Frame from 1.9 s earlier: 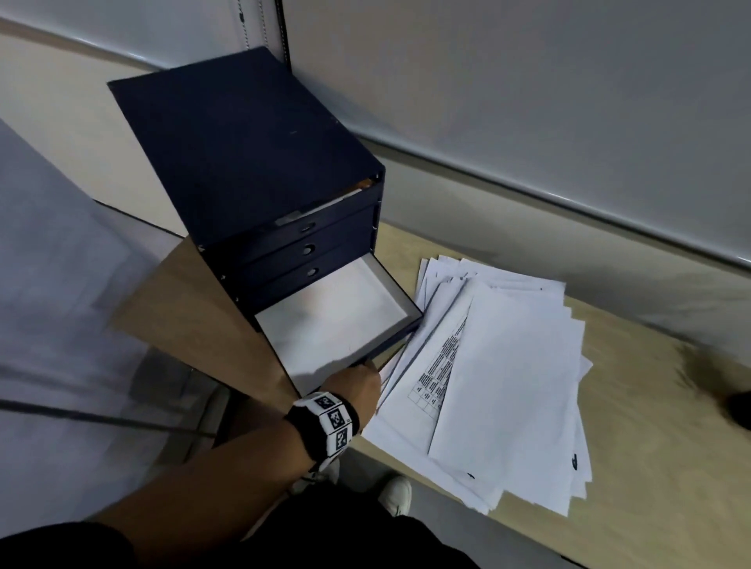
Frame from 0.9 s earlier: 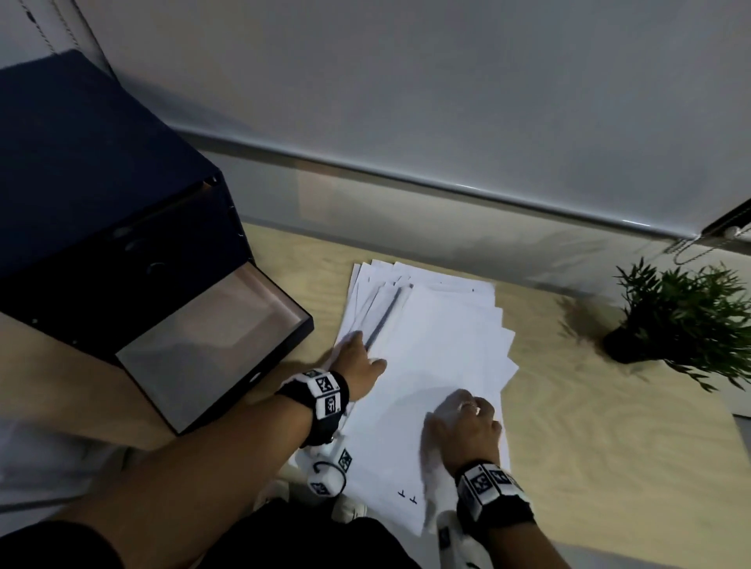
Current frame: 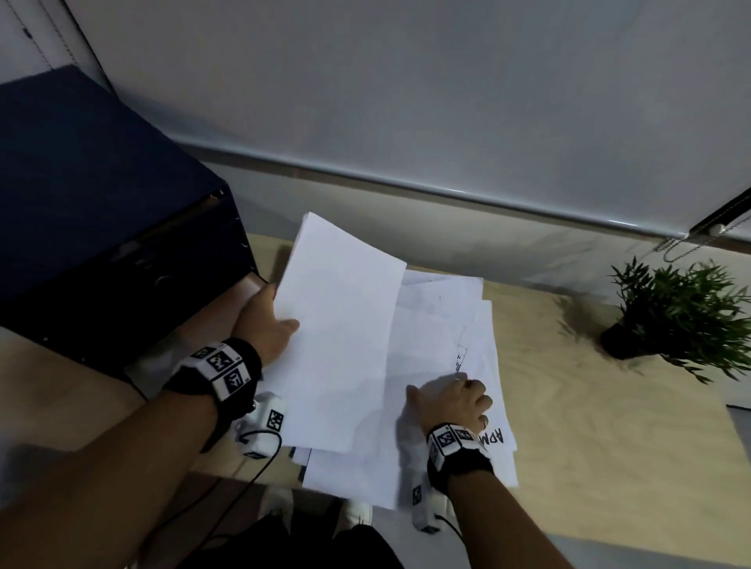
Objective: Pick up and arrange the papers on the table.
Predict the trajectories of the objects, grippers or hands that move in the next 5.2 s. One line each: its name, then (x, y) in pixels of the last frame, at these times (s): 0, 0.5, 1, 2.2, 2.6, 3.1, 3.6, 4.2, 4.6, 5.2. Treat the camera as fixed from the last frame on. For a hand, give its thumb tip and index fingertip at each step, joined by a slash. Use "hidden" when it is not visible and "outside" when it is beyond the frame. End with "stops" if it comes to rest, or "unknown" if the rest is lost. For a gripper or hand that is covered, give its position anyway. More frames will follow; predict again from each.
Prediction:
stack of white printed papers: (358, 352) (331, 338) (332, 347) (341, 340) (326, 329) (406, 351) (357, 352) (322, 332) (319, 331) (401, 348)
left hand: (294, 325)/(290, 300) (263, 312)/(255, 284) (266, 321)/(261, 289) (283, 313)/(279, 291) (264, 305)/(252, 279) (323, 347)/(325, 329) (311, 333)/(304, 306) (274, 321)/(271, 284) (269, 323)/(263, 288) (328, 344)/(325, 328)
right hand: (407, 389)/(458, 384) (412, 380)/(469, 381) (424, 372)/(445, 375) (415, 373)/(471, 367) (421, 373)/(447, 368) (493, 314)/(511, 325) (421, 368)/(464, 355) (398, 385)/(459, 373) (422, 378)/(447, 378) (472, 331)/(488, 334)

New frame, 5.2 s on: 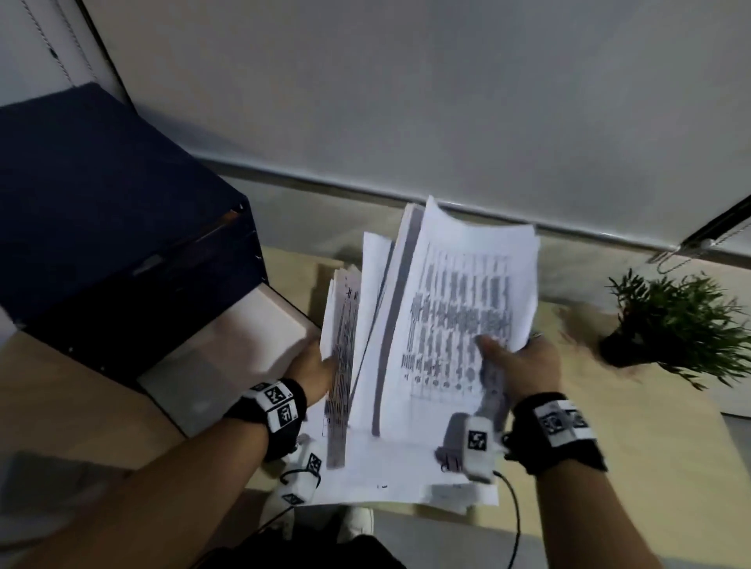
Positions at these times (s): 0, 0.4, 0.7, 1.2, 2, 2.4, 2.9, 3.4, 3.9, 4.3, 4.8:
stack of white printed papers: (411, 358) (389, 379) (397, 321) (408, 325) (330, 284) (325, 288) (337, 316) (401, 384) (386, 381) (336, 327) (333, 333)
left hand: (338, 354)/(334, 338) (335, 366)/(322, 340) (345, 333)/(339, 307) (363, 324)/(355, 300) (294, 277)/(271, 304) (289, 279)/(269, 302) (302, 300)/(277, 312) (357, 365)/(342, 346) (345, 357)/(339, 338) (289, 307)/(279, 283) (292, 312)/(282, 288)
right hand: (480, 341)/(495, 344) (422, 390)/(425, 377) (428, 344)/(450, 343) (440, 318)/(453, 309) (424, 386)/(468, 381) (400, 395)/(449, 388) (442, 392)/(467, 390) (518, 331)/(535, 334) (423, 391)/(455, 389) (406, 394)/(459, 381) (416, 393)/(461, 394)

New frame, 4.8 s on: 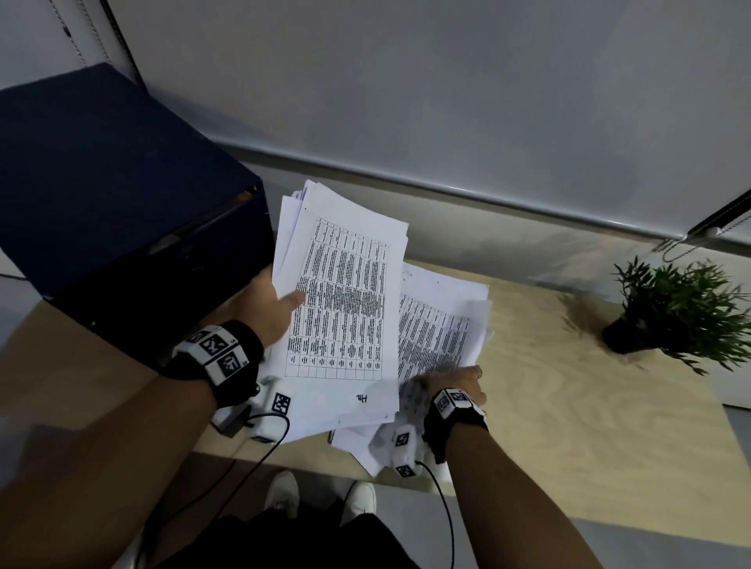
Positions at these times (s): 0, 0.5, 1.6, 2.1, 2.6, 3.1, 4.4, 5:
stack of white printed papers: (344, 314) (380, 343) (415, 368) (415, 369) (415, 371) (413, 368) (425, 297) (427, 291)
left hand: (305, 292)/(295, 269) (332, 321)/(326, 300) (353, 356)/(353, 350) (354, 337)/(349, 338) (358, 338)/(348, 333) (365, 337)/(341, 332) (382, 257)/(349, 231) (393, 257)/(362, 230)
right hand: (424, 375)/(468, 377) (519, 311)/(530, 320) (474, 372)/(480, 363) (470, 367)/(465, 368) (459, 380)/(471, 380) (455, 371)/(478, 351) (470, 279)/(494, 262) (531, 234)/(521, 234)

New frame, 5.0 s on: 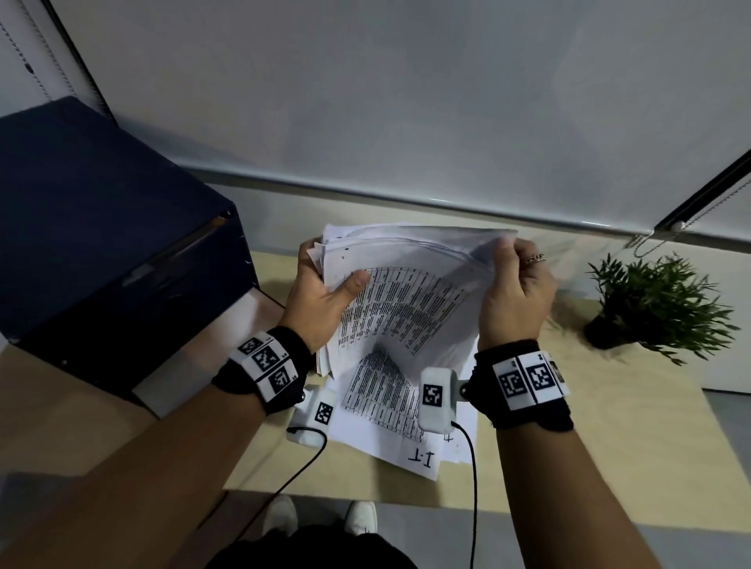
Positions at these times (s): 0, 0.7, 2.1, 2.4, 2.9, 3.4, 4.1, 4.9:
stack of white printed papers: (405, 305) (409, 307) (444, 349) (400, 390) (359, 327) (366, 345) (401, 386) (398, 390)
left hand: (369, 273)/(338, 247) (366, 295)/(362, 287) (359, 362)/(340, 359) (345, 341)/(341, 346) (307, 315)/(292, 295) (319, 331)/(304, 312) (349, 341)/(323, 350) (361, 346)/(332, 346)
right hand: (500, 243)/(490, 244) (469, 283)/(481, 287) (552, 307)/(572, 315) (435, 399)/(464, 387) (422, 383)/(451, 372) (505, 332)/(519, 326) (455, 387)/(476, 374) (467, 361)/(467, 368)

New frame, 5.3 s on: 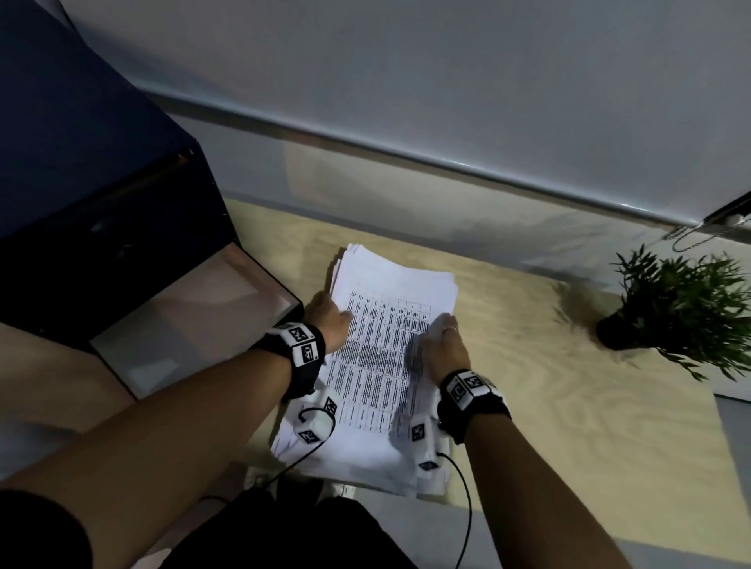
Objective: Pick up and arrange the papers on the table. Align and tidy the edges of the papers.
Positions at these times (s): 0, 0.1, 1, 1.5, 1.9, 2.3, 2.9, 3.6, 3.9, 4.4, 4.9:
stack of white printed papers: (375, 364) (380, 365) (384, 283) (378, 289) (374, 290) (382, 284) (381, 310) (381, 303) (380, 300) (378, 298) (380, 291)
left hand: (351, 308)/(329, 308) (353, 313)/(327, 312) (330, 249)/(312, 232) (328, 192)/(332, 160) (323, 184)/(325, 187) (323, 175)/(334, 164) (315, 217)/(311, 206) (320, 197)/(319, 197) (318, 190)/(322, 186) (329, 180)/(335, 183) (328, 177)/(328, 156)
right hand: (420, 321)/(439, 322) (427, 335)/(452, 320) (428, 295)/(452, 276) (480, 250)/(485, 242) (477, 243)/(480, 246) (472, 251)/(514, 236) (473, 290)/(491, 289) (485, 273)/(486, 269) (490, 272)/(489, 262) (492, 268)/(490, 260) (501, 270)/(505, 252)

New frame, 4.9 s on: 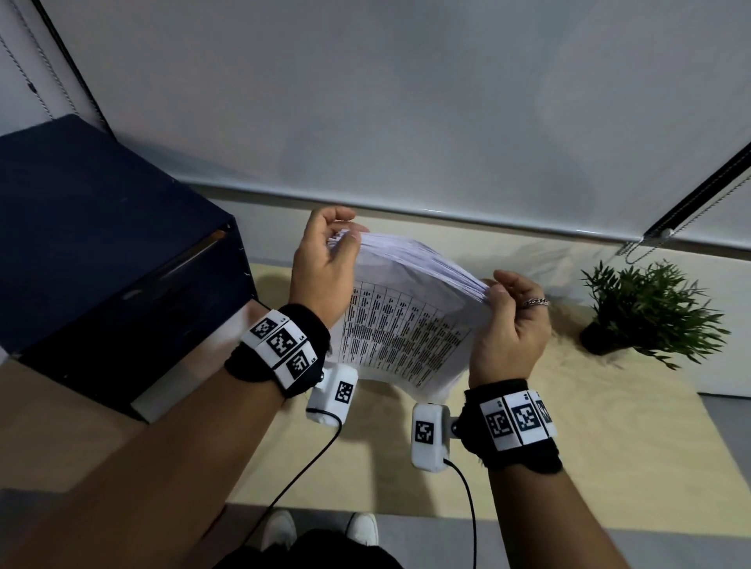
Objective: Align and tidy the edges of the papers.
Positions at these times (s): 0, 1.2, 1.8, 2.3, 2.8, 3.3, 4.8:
stack of white printed papers: (405, 317) (420, 326) (416, 328) (413, 325) (413, 323) (414, 323) (398, 232)
left hand: (353, 233)/(352, 218) (366, 273)/(359, 260) (373, 261)/(354, 237) (360, 248)/(364, 237) (358, 246)/(370, 241) (353, 244)/(369, 238) (305, 239)/(309, 230)
right hand: (497, 288)/(498, 274) (477, 308)/(506, 294) (485, 292)/(508, 284) (506, 281)/(513, 273) (512, 286)/(517, 281) (516, 295)/(528, 272) (459, 294)/(505, 313)

